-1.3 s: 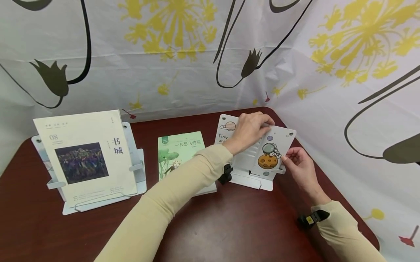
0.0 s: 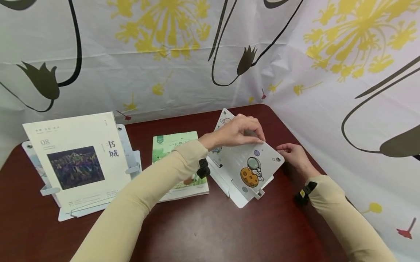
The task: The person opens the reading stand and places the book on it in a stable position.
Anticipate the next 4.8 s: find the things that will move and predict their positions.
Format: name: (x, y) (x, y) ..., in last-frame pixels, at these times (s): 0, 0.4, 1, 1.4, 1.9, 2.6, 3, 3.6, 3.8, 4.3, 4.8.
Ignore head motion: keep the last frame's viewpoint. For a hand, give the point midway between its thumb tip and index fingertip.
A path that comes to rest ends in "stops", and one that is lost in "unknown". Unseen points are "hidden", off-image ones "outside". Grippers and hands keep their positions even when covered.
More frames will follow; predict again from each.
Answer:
white reading stand with astronaut cartoon: (241, 157) (234, 160) (232, 163) (231, 164) (230, 161) (227, 162) (225, 164) (226, 163) (226, 164) (227, 166) (231, 166)
left hand: (267, 143) (257, 149) (252, 154) (251, 155) (245, 152) (240, 149) (239, 150) (242, 151) (243, 151) (244, 153) (250, 158)
right hand: (282, 150) (278, 152) (279, 158) (284, 158) (287, 162) (265, 177) (256, 183) (251, 185) (251, 187) (248, 190) (249, 192)

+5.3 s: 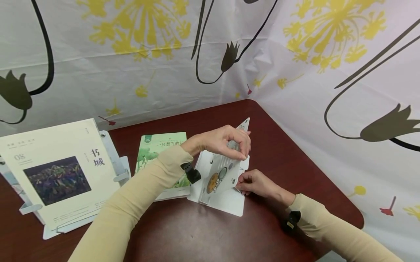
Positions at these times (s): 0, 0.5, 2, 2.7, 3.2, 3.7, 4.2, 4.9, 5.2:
white reading stand with astronaut cartoon: (224, 163) (224, 163) (224, 165) (223, 166) (227, 149) (229, 142) (224, 139) (219, 141) (219, 141)
left hand: (246, 158) (247, 159) (246, 131) (236, 135) (224, 123) (204, 130) (201, 139) (157, 150) (142, 181)
right hand: (241, 188) (241, 188) (242, 192) (221, 191) (249, 176) (268, 143) (262, 130) (217, 157) (197, 168)

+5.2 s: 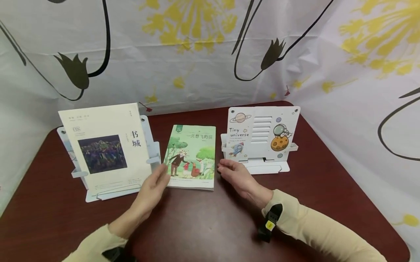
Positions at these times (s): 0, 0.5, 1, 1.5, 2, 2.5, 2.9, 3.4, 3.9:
green illustrated book: (191, 155) (191, 156) (189, 162) (187, 161) (243, 105) (273, 108) (269, 117) (267, 128) (265, 132)
left hand: (171, 169) (165, 179) (173, 187) (171, 197) (212, 138) (242, 130) (241, 137) (242, 145) (241, 148)
right hand: (224, 165) (223, 164) (223, 167) (224, 168) (277, 122) (299, 121) (296, 129) (293, 137) (293, 142)

